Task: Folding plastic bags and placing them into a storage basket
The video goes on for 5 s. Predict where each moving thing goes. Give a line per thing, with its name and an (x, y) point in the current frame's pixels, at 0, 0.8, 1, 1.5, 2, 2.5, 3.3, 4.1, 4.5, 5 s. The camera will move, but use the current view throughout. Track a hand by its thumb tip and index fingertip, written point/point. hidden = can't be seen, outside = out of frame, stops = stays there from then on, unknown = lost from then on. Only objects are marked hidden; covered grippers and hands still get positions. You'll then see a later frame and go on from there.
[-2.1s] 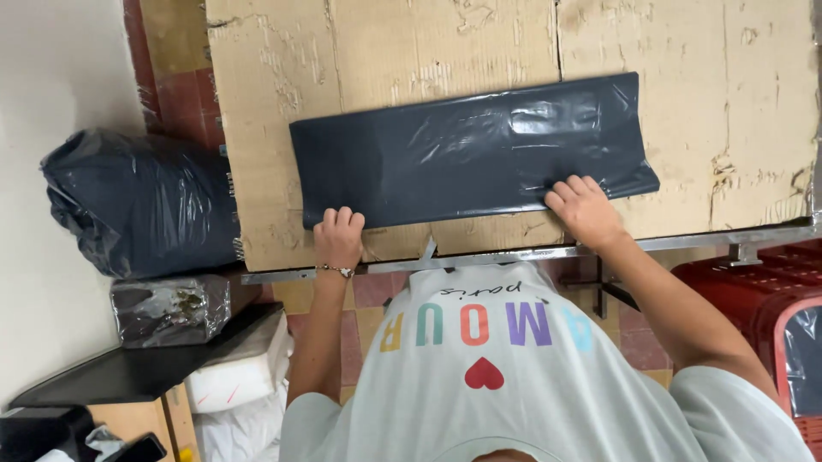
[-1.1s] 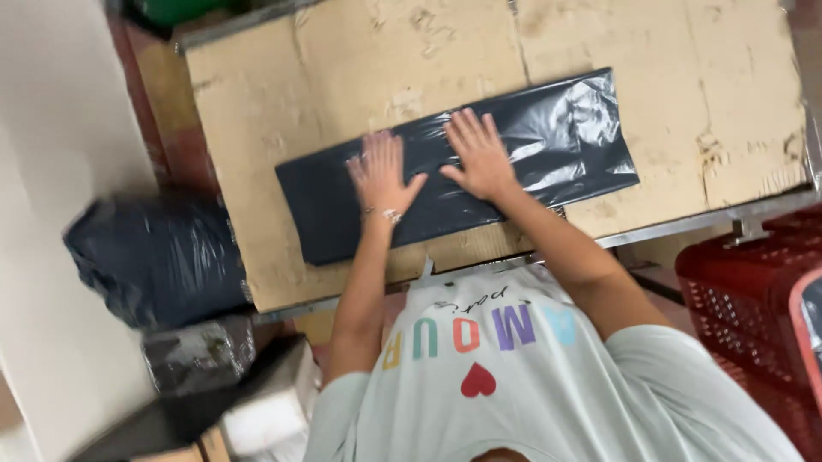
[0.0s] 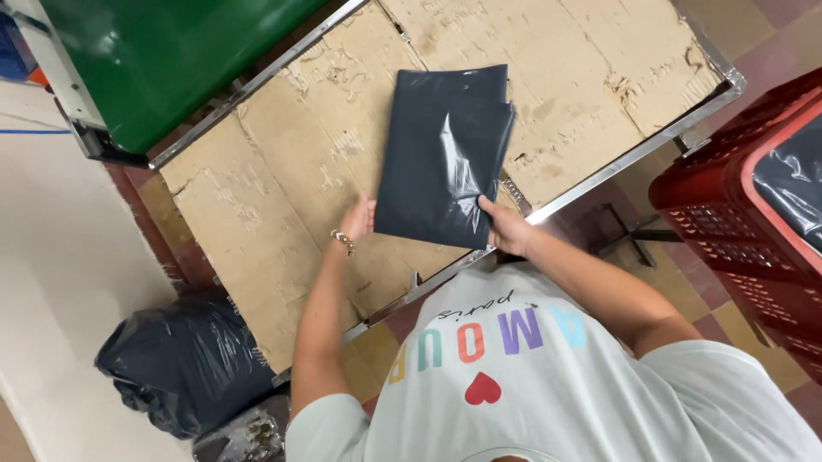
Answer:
black plastic bag: (444, 157) (437, 168) (426, 176) (447, 167) (447, 166) (440, 175) (438, 170) (434, 164) (461, 173) outside
left hand: (367, 190)/(375, 208) (400, 185)/(394, 155) (377, 186)/(371, 159) (409, 125)/(397, 118) (407, 122)/(397, 115) (397, 129)/(389, 120) (390, 113)/(385, 116) (411, 161)/(378, 143) (444, 156)/(436, 147) (767, 141)/(754, 88)
right hand: (473, 197)/(465, 203) (476, 97)/(488, 79) (467, 122)/(469, 123) (504, 130)/(504, 133) (463, 107)/(463, 89) (441, 116)/(430, 109) (455, 121)/(457, 106) (440, 187)/(431, 133) (499, 177)/(529, 135) outside

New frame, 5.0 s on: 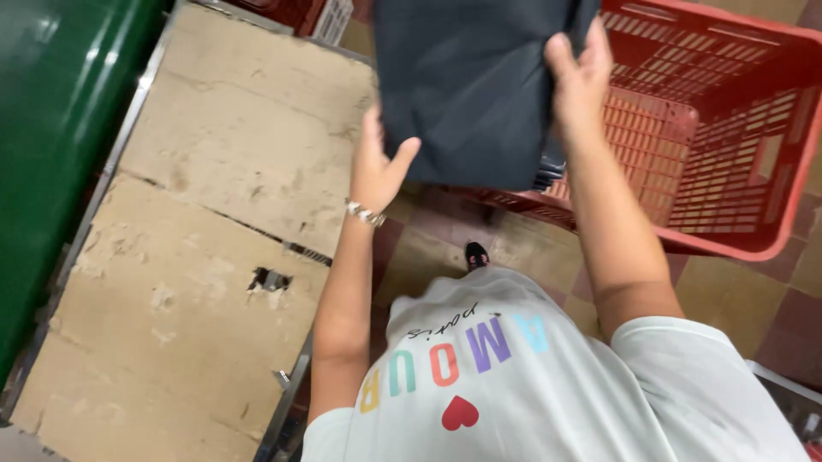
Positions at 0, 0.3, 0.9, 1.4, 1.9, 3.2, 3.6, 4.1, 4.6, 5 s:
black plastic bag: (473, 87) (518, 95) (538, 119) stops
black plastic bag: hidden hidden outside (15, 299) (63, 366) (103, 324) (116, 316) (127, 309) (170, 314) (173, 324)
left hand: (408, 141)/(378, 107) (394, 175)/(380, 153) (156, 287)/(177, 276) (97, 311)/(119, 301) (169, 435)/(202, 418) (152, 448)/(152, 458) (179, 442)/(190, 438) (192, 449)/(189, 451) (206, 459)/outside (198, 419)/(175, 441)
right hand: (548, 39)/(562, 9) (575, 45)/(575, 42) outside (359, 150)/(360, 136) (203, 266)/(204, 254) (241, 203)/(251, 174) (262, 194)/(263, 187) (281, 208)/(285, 200) (306, 225)/(309, 215) (291, 254)/(271, 237)

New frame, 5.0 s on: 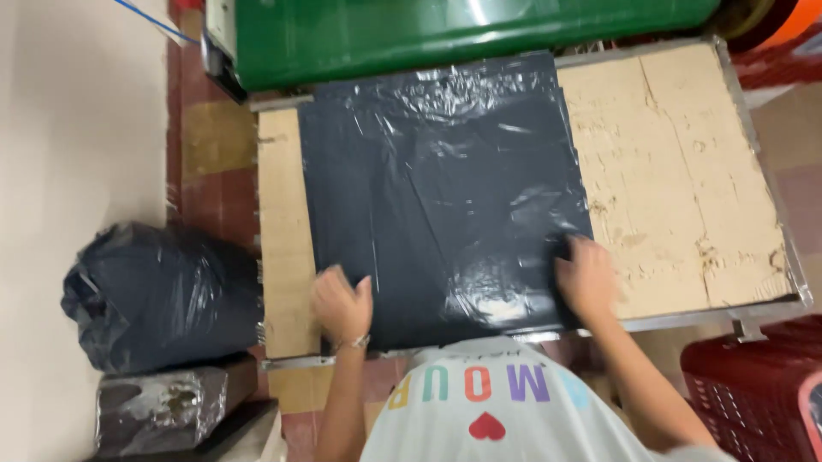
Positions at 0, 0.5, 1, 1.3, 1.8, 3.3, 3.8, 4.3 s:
black plastic bag: (443, 205) (442, 197) (445, 203) (444, 207) (451, 214) (454, 221) (454, 234) (459, 240)
left hand: (373, 277)/(344, 269) (404, 232)/(381, 201) (432, 171)/(417, 145) (435, 167)/(425, 138) (350, 181)/(338, 154) (317, 220)/(323, 220) (353, 301)/(359, 298) (401, 305)/(398, 290)
right hand: (553, 263)/(564, 240) (501, 221)/(511, 189) (529, 114)/(556, 87) (526, 101)/(544, 84) (556, 140)/(558, 134) (601, 177)/(598, 173) (573, 279)/(568, 269) (521, 283)/(511, 266)

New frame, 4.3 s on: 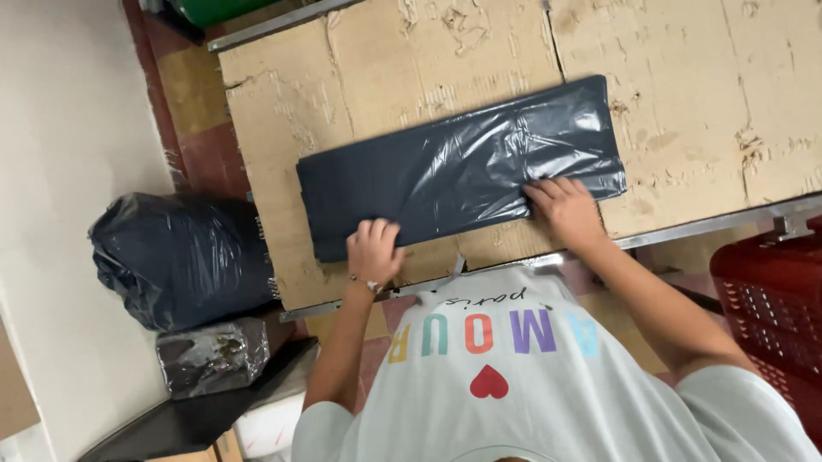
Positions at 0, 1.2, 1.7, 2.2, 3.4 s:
black plastic bag: (460, 167) (464, 169) (486, 180) (517, 158) outside
left hand: (405, 243)/(400, 229) (388, 247)/(385, 230) (437, 175)/(439, 191) (449, 153)/(434, 157) outside
right hand: (531, 206)/(519, 189) (447, 229)/(444, 188) (484, 236)/(478, 241) (518, 221)/(520, 223) outside

